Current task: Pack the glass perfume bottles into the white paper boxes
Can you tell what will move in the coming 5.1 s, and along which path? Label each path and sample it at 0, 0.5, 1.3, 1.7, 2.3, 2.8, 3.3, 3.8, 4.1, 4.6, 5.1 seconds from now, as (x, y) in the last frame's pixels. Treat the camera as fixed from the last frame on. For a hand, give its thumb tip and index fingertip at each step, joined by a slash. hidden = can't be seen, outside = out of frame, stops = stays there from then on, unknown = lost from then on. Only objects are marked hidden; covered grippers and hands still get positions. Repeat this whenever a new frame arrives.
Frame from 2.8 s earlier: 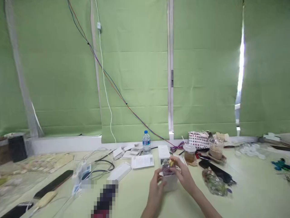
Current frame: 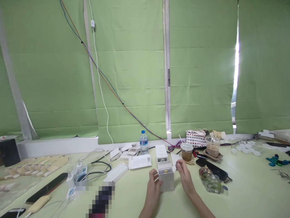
left hand: (161, 180)/(158, 172) (162, 181)/(162, 173) (162, 185)/(167, 174) (163, 182)/(160, 174) (162, 181)/(163, 173) (162, 181)/(162, 172) (162, 180)/(163, 171) (162, 180)/(162, 172) (162, 179)/(163, 172) (160, 172)/(162, 174) (161, 172)/(160, 175)
right hand: (179, 164)/(176, 164) (171, 167)/(171, 166) (177, 166)/(171, 171) (173, 167)/(175, 170) (176, 164)/(174, 169) (171, 169)/(168, 166) (171, 171)/(167, 170) stops

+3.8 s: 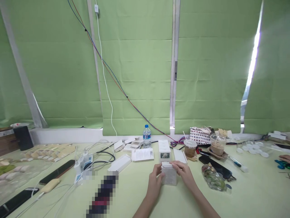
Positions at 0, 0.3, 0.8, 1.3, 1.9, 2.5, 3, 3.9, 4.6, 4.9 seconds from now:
white paper box with red picture: (169, 175) (169, 174) (169, 175) (169, 174) (169, 175) (170, 173) (169, 171) (168, 170) (165, 163) (166, 162)
left hand: (164, 173)/(164, 166) (164, 172)/(165, 166) (163, 165)/(164, 168) (164, 165)/(162, 169) (164, 167)/(162, 169) (165, 172)/(168, 172) (169, 180)/(163, 163) (164, 176)/(163, 161) (142, 163)/(140, 156) (139, 157)/(137, 152)
right hand: (173, 164)/(169, 163) (173, 164)/(169, 164) (173, 165)/(169, 164) (173, 165)/(168, 164) (174, 168)/(169, 165) (176, 167)/(169, 166) (172, 173)/(168, 164) (175, 177)/(171, 161) (172, 166)/(169, 154) (171, 168)/(168, 159)

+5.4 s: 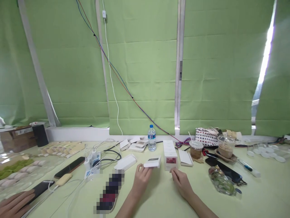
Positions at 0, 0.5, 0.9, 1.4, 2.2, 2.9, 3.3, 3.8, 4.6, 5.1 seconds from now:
white paper box with yellow picture: (152, 162) (176, 197) (177, 199) (177, 199) (177, 199) (177, 199) (177, 199) (177, 199) (171, 182) (172, 174)
white cardboard box insert: (185, 157) (185, 157) (184, 156) (186, 162) (189, 164) (192, 156) (183, 162) (189, 163) (190, 168) (190, 168)
left hand: (148, 170)/(154, 168) (169, 210)/(174, 208) (172, 176)/(174, 177) (164, 175)/(167, 177) (159, 168)/(161, 172) (163, 172)/(164, 174) (166, 174)/(167, 170) (167, 178)/(165, 182) (161, 168)/(160, 171) (167, 174)/(160, 163)
right hand: (174, 171)/(171, 175) (187, 165)/(185, 167) (181, 164)/(183, 155) (184, 168)/(189, 166) (191, 170)/(193, 170) (193, 161)/(193, 155) (183, 170)/(188, 155) (188, 167)/(195, 161) (181, 170)/(175, 165) (177, 171)/(176, 158)

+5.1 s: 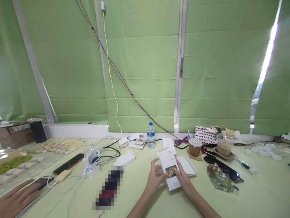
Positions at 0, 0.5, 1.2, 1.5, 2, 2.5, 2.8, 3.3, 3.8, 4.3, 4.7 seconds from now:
left hand: (166, 171)/(159, 160) (167, 173)/(165, 160) (164, 179)/(166, 162) (165, 177)/(166, 162) (169, 182)/(172, 171) (166, 178)/(170, 167) (166, 179)/(171, 167) (164, 179)/(169, 168) (164, 178)/(170, 169) (166, 177)/(172, 173) (161, 173)/(167, 168)
right hand: (176, 168)/(175, 156) (178, 167)/(176, 155) (179, 168)/(174, 162) (179, 169)/(174, 160) (185, 168)/(178, 160) (180, 168)/(173, 164) (181, 169)/(173, 164) (181, 169)/(173, 165) (180, 169)/(173, 167) (179, 172)/(174, 174) (175, 170)/(173, 163)

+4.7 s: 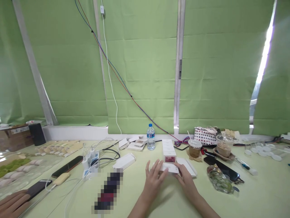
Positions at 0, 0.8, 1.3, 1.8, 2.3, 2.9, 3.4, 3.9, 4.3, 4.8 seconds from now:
white paper box with yellow picture: (169, 169) (170, 173) (170, 176) (167, 174) (164, 176) (165, 171) (166, 172) (166, 174) (162, 165) (162, 165)
white cardboard box insert: (187, 167) (187, 167) (187, 167) (187, 167) (187, 167) (187, 167) (187, 167) (186, 166) (185, 162) (176, 176)
left hand: (161, 174)/(167, 170) (165, 177)/(162, 159) (164, 184)/(163, 164) (163, 179)/(163, 169) (160, 175)/(163, 167) (164, 175)/(164, 165) (168, 181)/(163, 164) (160, 175)/(153, 158) (166, 188)/(173, 181) (168, 183)/(162, 166)
right hand: (175, 172)/(173, 164) (174, 172)/(173, 160) (177, 171)/(174, 166) (179, 176)/(174, 162) (174, 181)/(167, 172) (171, 183)/(164, 172) (173, 181)/(168, 168) (192, 167)/(192, 163) (194, 164)/(192, 161) (187, 176)/(185, 170)

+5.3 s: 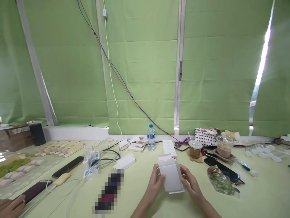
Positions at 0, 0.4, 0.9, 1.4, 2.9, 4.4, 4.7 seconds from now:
white paper box with yellow picture: (165, 159) (165, 159) (165, 159) (165, 159) (166, 176) stops
white cardboard box insert: (172, 177) (175, 184) (176, 184) (178, 175) (171, 159) (168, 170) (167, 170)
left hand: (164, 173)/(165, 167) (171, 181)/(171, 175) (171, 182)/(169, 170) (175, 193)/(171, 171) (163, 181)/(163, 160) (160, 178)/(163, 165) (161, 177)/(165, 169)
right hand: (183, 178)/(178, 166) (184, 179)/(177, 171) (182, 173)/(178, 171) (186, 166)/(182, 164) (179, 152)/(176, 151) (177, 173)/(172, 170) (174, 167)/(172, 169)

